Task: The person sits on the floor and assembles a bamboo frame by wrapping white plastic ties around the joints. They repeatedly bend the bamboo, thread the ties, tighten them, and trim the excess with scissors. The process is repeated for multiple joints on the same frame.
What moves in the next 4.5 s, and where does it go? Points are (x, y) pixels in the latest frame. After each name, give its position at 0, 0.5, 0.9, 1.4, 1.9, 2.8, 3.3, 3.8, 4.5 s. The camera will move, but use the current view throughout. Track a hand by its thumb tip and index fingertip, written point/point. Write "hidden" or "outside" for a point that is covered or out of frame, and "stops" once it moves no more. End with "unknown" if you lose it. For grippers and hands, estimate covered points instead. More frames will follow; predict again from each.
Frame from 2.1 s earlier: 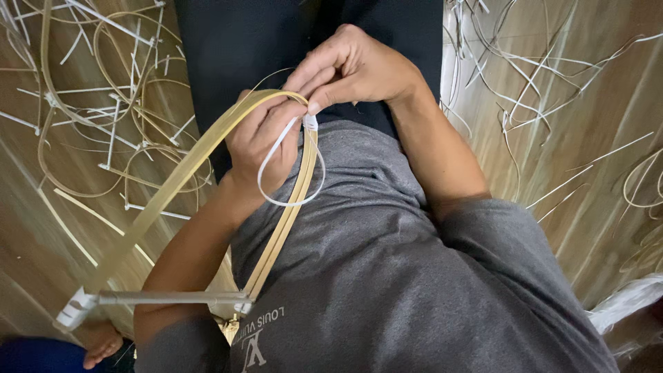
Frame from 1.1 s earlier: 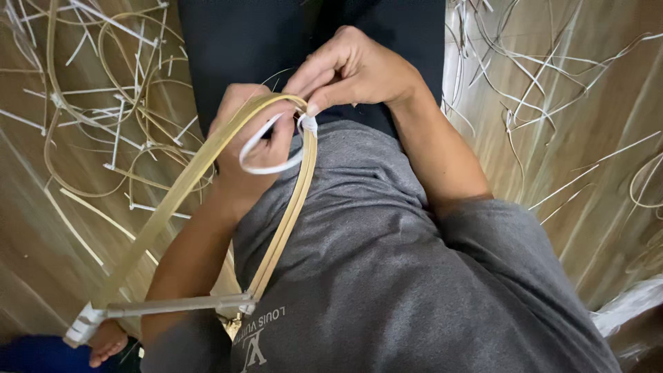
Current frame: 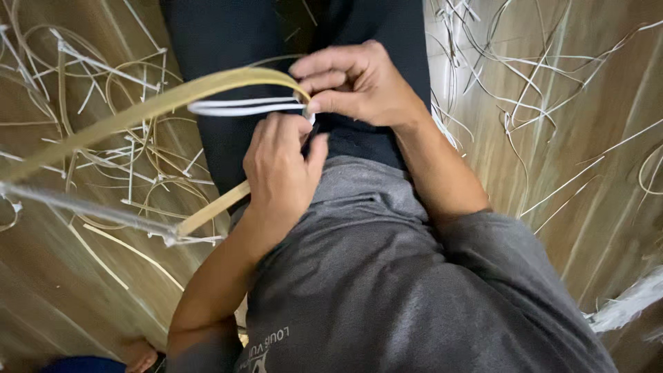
D-shaped bamboo frame: (309, 110) (306, 113) (303, 119) (308, 111) (304, 95) (313, 80) (317, 83) (311, 93) (292, 101)
white plastic tie: (223, 108) (225, 112) (266, 106) (262, 89) (321, 190) (265, 178) (311, 99) (305, 108) (254, 150)
left hand: (316, 142)/(303, 137) (304, 132)/(301, 136) (307, 216)/(294, 207) (309, 160)/(304, 165) (296, 261)/(303, 234) (212, 169)/(223, 164) (310, 110)/(303, 99) (286, 126)/(284, 123) (253, 128)/(269, 130)
right hand: (312, 102)/(298, 68) (307, 111)/(291, 77) (303, 112)/(284, 66) (307, 97)/(294, 57) (298, 77)/(289, 59) (313, 62)/(303, 42) (314, 65)/(303, 41) (308, 73)/(304, 31) (420, 47)/(413, 41)

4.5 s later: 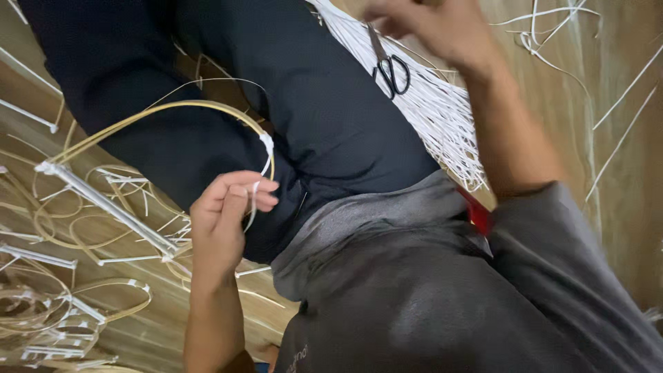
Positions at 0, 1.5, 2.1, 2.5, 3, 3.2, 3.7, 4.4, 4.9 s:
D-shaped bamboo frame: (266, 141) (299, 104) (302, 103) (304, 103) (304, 105) (302, 102) (304, 112) stops
white plastic tie: (253, 205) (295, 250) (290, 246) (293, 247) (162, 240) (116, 151) (136, 248) (301, 209) (347, 213)
black scissors: (385, 64) (367, 182) (348, 178) (346, 165) (403, 28) (389, 49) (394, 68) (406, 109) (406, 109)
left hand: (242, 186)/(259, 179) (301, 143)/(295, 143) (304, 141)/(298, 142) (305, 140)/(299, 143) (263, 180)/(257, 183) (257, 191)/(252, 182) (269, 213)/(260, 211) (214, 244)/(217, 248) (314, 208)/(314, 206)
right hand: (373, 10)/(365, 4) (362, 197)/(372, 206) (337, 194)/(349, 203) (335, 173)/(353, 191) (380, 42)/(401, 49) (376, 59)/(396, 59) (356, 120)/(348, 82) (389, 172)/(381, 151) (363, 230)/(343, 191)

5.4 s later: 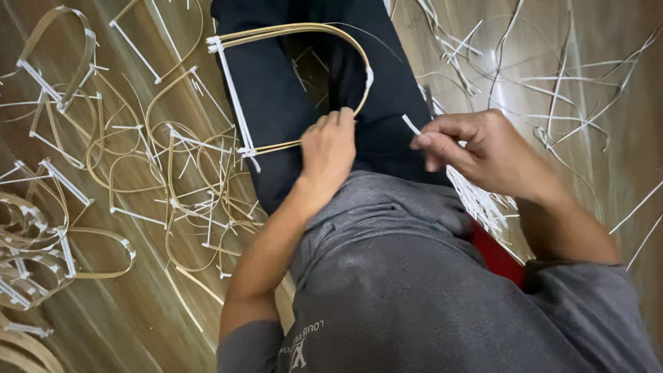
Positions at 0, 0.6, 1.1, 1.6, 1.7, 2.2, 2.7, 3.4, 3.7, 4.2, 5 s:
D-shaped bamboo frame: (369, 76) (144, 27) (166, 57) (252, 100) (276, 107) (293, 112) (290, 112) (290, 125) (296, 126) (309, 126) (321, 132)
white plastic tie: (414, 128) (404, 171) (401, 173) (301, 196) (305, 223) (305, 182) (296, 176) (316, 159) (324, 157) (303, 185) (307, 187)
left hand: (351, 115)/(347, 111) (156, 98)/(187, 104) (169, 99)/(201, 111) (235, 172)/(249, 174) (259, 179)/(264, 177) (263, 176)/(274, 176) (274, 172)/(274, 179) (274, 185)/(275, 189) (281, 185)/(279, 188) (281, 185)/(287, 185) (299, 183)/(298, 188)
right hand: (419, 146)/(412, 149) (286, 198)/(274, 159) (278, 196)/(269, 185) (319, 198)/(310, 187) (327, 215)/(318, 209) (313, 178)/(308, 159) (310, 178)/(314, 162) outside (352, 244)/(345, 202) (316, 199)/(319, 189) (322, 192)/(331, 188)

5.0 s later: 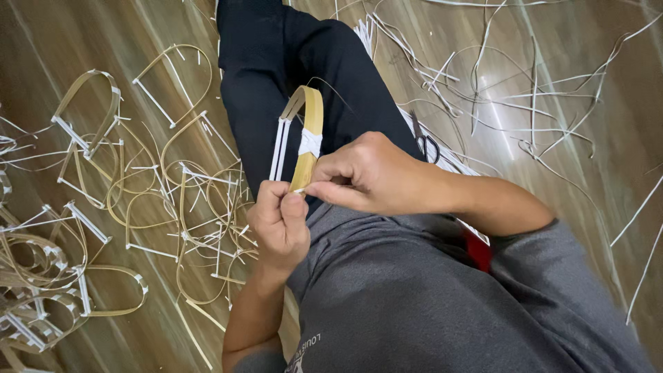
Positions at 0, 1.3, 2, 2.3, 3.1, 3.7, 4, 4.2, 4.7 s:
D-shaped bamboo frame: (311, 143) (283, 136) (276, 132) (285, 133) (340, 161) (307, 81) (291, 105) (272, 113) (285, 123)
white plastic tie: (301, 192) (285, 184) (286, 171) (295, 168) (281, 193) (222, 187) (233, 270) (279, 258) (282, 231)
left hand: (294, 190)/(295, 197) (274, 181)/(285, 191) (260, 178)/(275, 195) (273, 185)/(288, 197) (297, 202)/(320, 211) (293, 169)/(300, 167) (279, 152)/(286, 158) (249, 159)/(255, 170) (273, 172)/(272, 182)
right hand: (313, 193)/(322, 190) (291, 179)/(300, 176) (304, 170)/(305, 166) (304, 161)/(301, 154) (269, 186)/(267, 177) (291, 187)/(255, 154) (271, 222)/(234, 207) (293, 219)/(265, 207) (309, 188)/(295, 178)

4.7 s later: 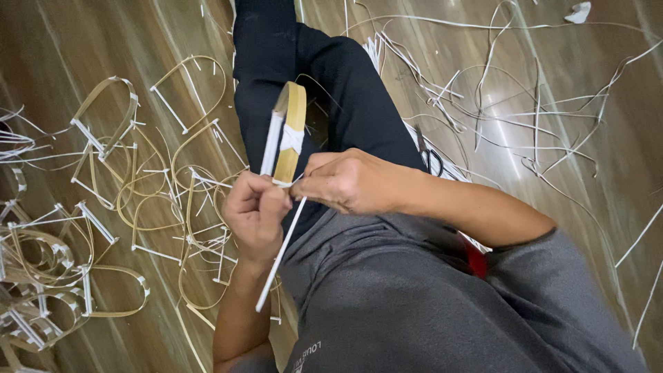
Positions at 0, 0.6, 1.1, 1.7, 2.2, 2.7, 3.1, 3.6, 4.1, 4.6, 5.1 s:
D-shaped bamboo frame: (292, 140) (307, 134) (342, 166) (283, 130) (278, 114) (260, 120) (245, 123) (327, 161) (318, 142) (270, 113) (242, 117)
white plastic tie: (285, 243) (315, 184) (306, 184) (219, 192) (289, 198) (263, 215) (293, 166) (303, 208) (246, 190) (300, 181) (281, 168)
left hand: (278, 186)/(277, 196) (286, 184)/(277, 197) (304, 208)/(307, 214) (271, 188)/(280, 183) (284, 169)/(278, 170) (253, 170)/(264, 189) (253, 173)/(256, 183) (295, 205)/(306, 215) (294, 196)/(305, 197) (284, 169)/(282, 174) (238, 173)/(250, 191)
right hand: (313, 203)/(299, 193) (345, 222)/(329, 165) (306, 182)/(300, 175) (287, 168)/(273, 145) (290, 204)/(270, 197) (297, 184)/(280, 181) (338, 144)/(328, 122) (293, 178)/(291, 172) (287, 173)/(271, 151) (316, 214)/(303, 204) (311, 187)/(302, 177)

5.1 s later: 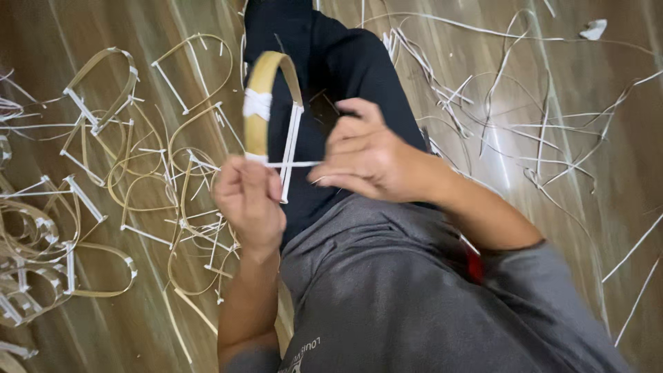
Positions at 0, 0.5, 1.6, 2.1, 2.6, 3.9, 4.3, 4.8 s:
D-shaped bamboo frame: (257, 105) (280, 128) (334, 124) (282, 140) (267, 144) (231, 144) (250, 200) (292, 163)
white plastic tie: (295, 164) (306, 180) (289, 240) (285, 193) (279, 196) (258, 181) (272, 165) (337, 186)
left hand: (248, 165)/(258, 184) (291, 193)/(294, 200) (322, 193)/(327, 182) (270, 195)/(285, 192) (260, 193)/(272, 194) (235, 187)/(230, 186) (243, 173)/(246, 168) (311, 179)/(309, 167)
right hand: (326, 186)/(318, 175) (321, 184)/(320, 179) (320, 232)/(290, 214) (309, 211)/(293, 207) (301, 210)/(292, 208) (291, 207)/(284, 202) (339, 127)/(327, 121) (313, 170)/(295, 164)

